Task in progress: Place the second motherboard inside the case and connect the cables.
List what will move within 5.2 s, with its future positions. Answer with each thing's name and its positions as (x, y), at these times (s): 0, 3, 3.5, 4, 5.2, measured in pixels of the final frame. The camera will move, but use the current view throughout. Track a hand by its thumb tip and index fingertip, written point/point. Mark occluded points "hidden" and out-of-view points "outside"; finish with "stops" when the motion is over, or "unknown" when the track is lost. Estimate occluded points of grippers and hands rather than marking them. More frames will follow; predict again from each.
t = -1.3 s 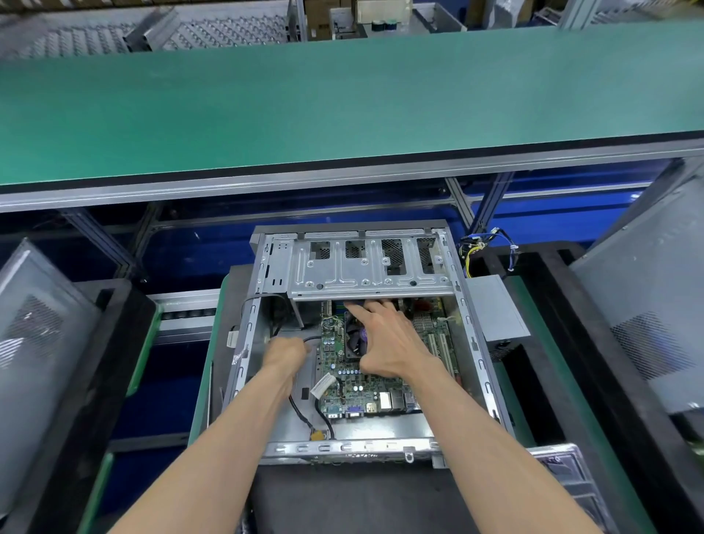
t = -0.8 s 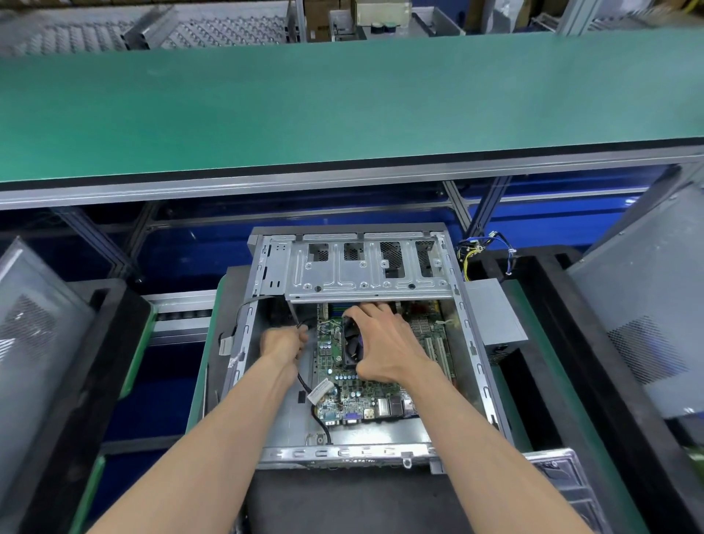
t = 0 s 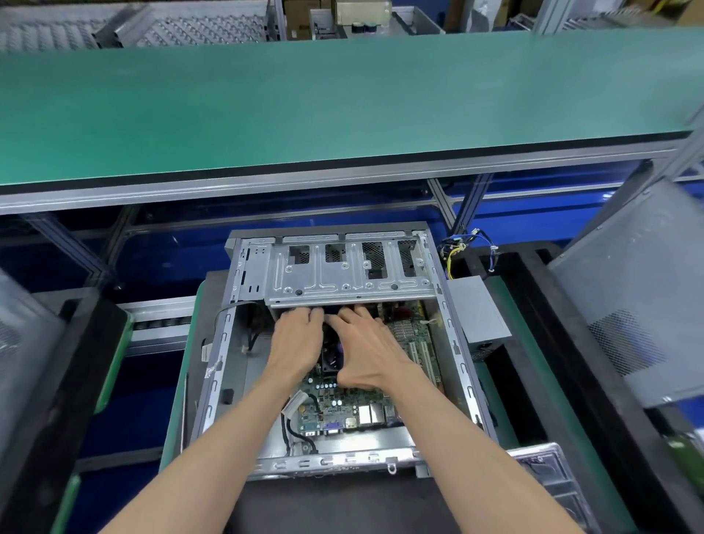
green motherboard with CPU fan: (362, 366) (365, 384) stops
black cable with orange connector: (284, 424) hidden hidden (260, 399) (258, 406)
right hand: (349, 370)/(334, 320) (344, 398)/(332, 346) (347, 397)/(334, 346) (345, 399)/(334, 344) (354, 392)/(337, 343)

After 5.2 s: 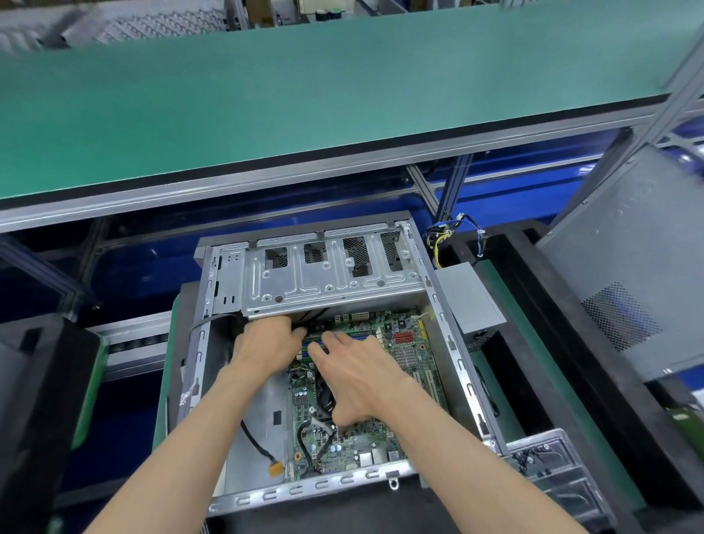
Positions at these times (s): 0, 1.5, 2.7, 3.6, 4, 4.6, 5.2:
green motherboard with CPU fan: (361, 391) (355, 395) (357, 394) (358, 396) (360, 394) (360, 402) (365, 405)
black cable with orange connector: (244, 426) (250, 440) hidden hidden hidden hidden hidden
black cable with yellow connector: hidden (341, 319) (380, 324) (392, 341) stops
thin cable with green connector: hidden hidden (388, 350) (356, 327) stops
left hand: (299, 327)/(284, 343) (305, 326)/(318, 341) (307, 358)/(321, 325) (321, 341)/(323, 337) (307, 323)/(304, 323) (317, 324)/(309, 318) (313, 335)/(311, 310)
right hand: (345, 400)/(323, 350) (336, 412)/(317, 352) (389, 324)/(386, 320) (311, 422)/(317, 369) (348, 411)/(332, 359) (352, 423)/(335, 375) (361, 432)/(343, 384)

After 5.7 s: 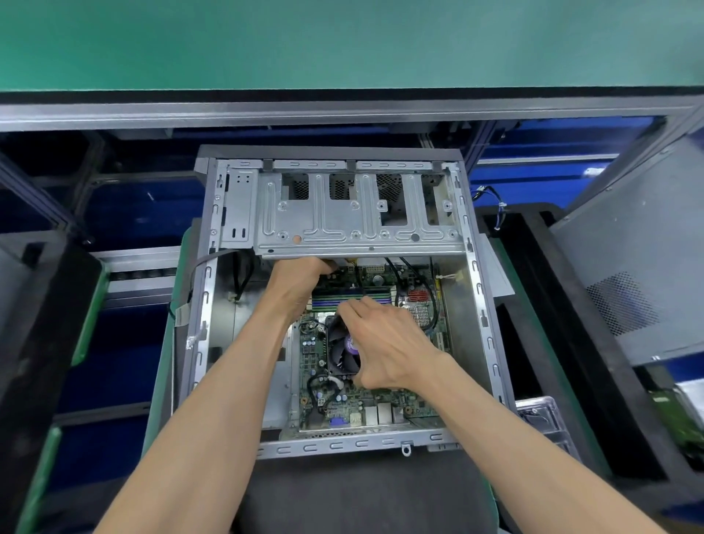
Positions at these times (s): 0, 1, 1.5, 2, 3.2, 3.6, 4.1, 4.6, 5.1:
black cable with yellow connector: (427, 288) (427, 288) (427, 288) (427, 288) (404, 289) (388, 278) (363, 289) (385, 307) (371, 313)
thin cable with green connector: (396, 274) (396, 274) (396, 274) (396, 274) (392, 263) (390, 257) (397, 255) (399, 259) (405, 265)
left hand: (334, 274)/(335, 259) (314, 280)/(318, 288) (300, 284)/(308, 288) (277, 302)/(280, 291) (285, 300)/(283, 308) (363, 313)/(378, 276) (373, 284)/(374, 285) (372, 307)/(376, 306) (332, 295)/(372, 284)
right hand: (371, 367)/(355, 326) (322, 364)/(337, 308) (319, 323)/(342, 314) (358, 294)/(346, 294) (396, 285)/(404, 294) (396, 275)/(388, 291) (402, 278)/(389, 281) (393, 291)/(404, 290) (404, 300)/(409, 295)

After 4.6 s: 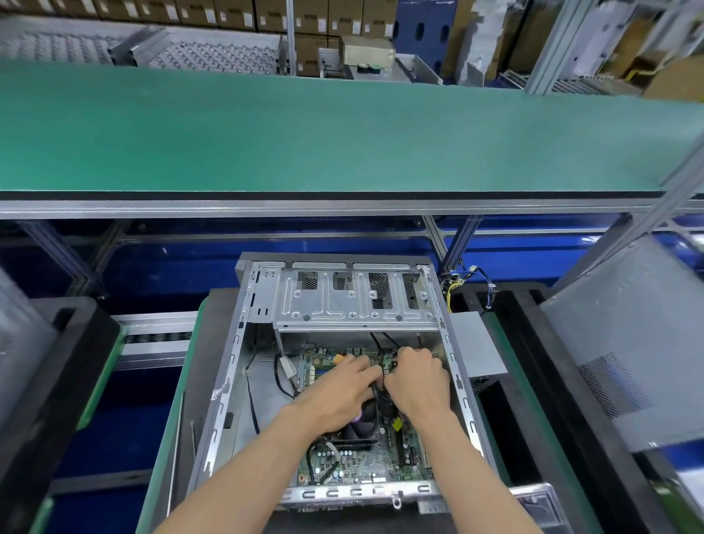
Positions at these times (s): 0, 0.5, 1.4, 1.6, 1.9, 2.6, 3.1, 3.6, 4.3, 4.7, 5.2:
black cable with orange connector: hidden hidden hidden hidden hidden (350, 404) (334, 421) stops
black cable with yellow connector: (383, 385) (369, 390) (340, 363) (343, 366) (348, 369) (371, 406) (369, 411) stops
thin cable with green connector: (394, 346) (398, 348) (379, 359) (384, 363) (384, 362) (353, 375) (330, 359) (318, 354) (315, 349) (316, 348) (318, 344)
left hand: (371, 383)/(375, 382) (334, 370)/(371, 359) (328, 382)/(336, 357) (332, 385)/(339, 356) (337, 390)/(343, 360) (364, 411)/(359, 400) (321, 357)/(322, 357) (316, 357)/(313, 351) (325, 357)/(315, 351) (293, 355)/(297, 352) (284, 378)/(301, 356)
right hand: (391, 367)/(401, 367) (401, 377)/(406, 371) (398, 370)/(387, 372) (396, 376)/(401, 363) (402, 372)/(411, 362) (363, 370)/(351, 364) (343, 351)/(342, 354) (325, 349)/(316, 353) (320, 350)/(309, 348) (317, 345)/(315, 347) (316, 345)/(317, 349)

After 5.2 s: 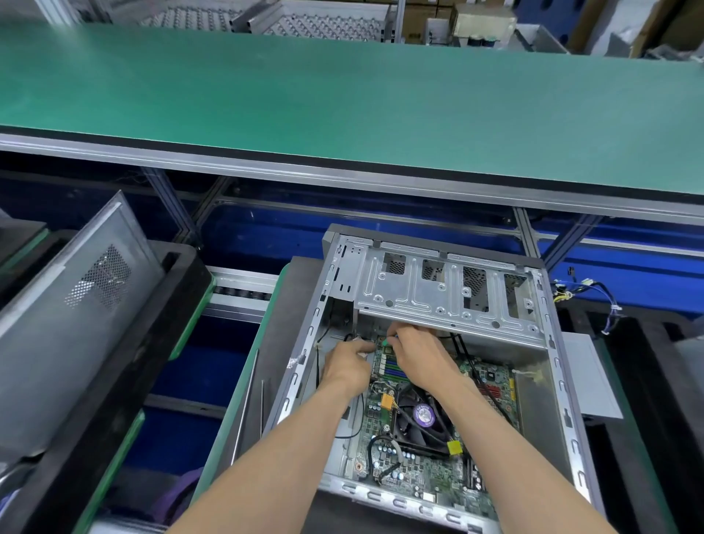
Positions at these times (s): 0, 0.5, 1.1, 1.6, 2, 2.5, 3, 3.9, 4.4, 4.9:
black cable with orange connector: (407, 418) (407, 418) (407, 418) (407, 418) (407, 418) (407, 418) (407, 418) (464, 472) (496, 500) (491, 492)
black cable with yellow connector: (442, 420) (442, 420) (442, 420) (442, 420) (442, 420) (442, 420) (442, 420) (465, 354) (474, 373) (480, 358)
thin cable with green connector: (396, 334) (390, 331) (384, 332) (380, 334) (381, 337) (385, 337) (431, 347) (454, 346) stops
left hand: (353, 360)/(373, 341) (354, 362)/(374, 339) (355, 365)/(374, 340) (343, 353)/(351, 356) (346, 364)/(345, 366) (354, 366)/(344, 366) (358, 374)/(370, 372) (412, 360)/(422, 362) (429, 362)/(438, 348) (463, 349)/(458, 354)
right hand: (391, 333)/(391, 338) (394, 340)/(385, 331) (384, 338)/(383, 336) (389, 348)/(377, 340) (384, 343)/(378, 340) (380, 338)/(377, 337) (433, 356)/(446, 346) (477, 371)/(478, 375) (486, 407)/(488, 416) (474, 360)/(469, 363)

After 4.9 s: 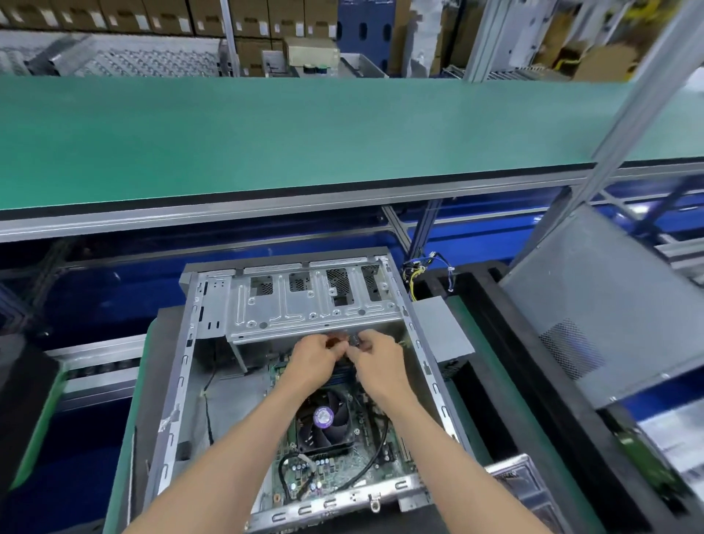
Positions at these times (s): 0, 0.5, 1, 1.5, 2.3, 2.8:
black cable with yellow connector: (354, 344) (357, 358) (356, 359) (355, 359) (360, 352) (370, 354)
left hand: (344, 341)/(341, 347) (346, 337)/(342, 342) (349, 340)/(351, 340) (352, 338)/(342, 339) (359, 339)/(345, 356) (391, 334)/(380, 330)
right hand: (352, 347)/(349, 351) (349, 344)/(357, 340) (347, 348)/(354, 345) (342, 346)/(352, 346) (367, 361)/(357, 365) (367, 377)/(366, 367)

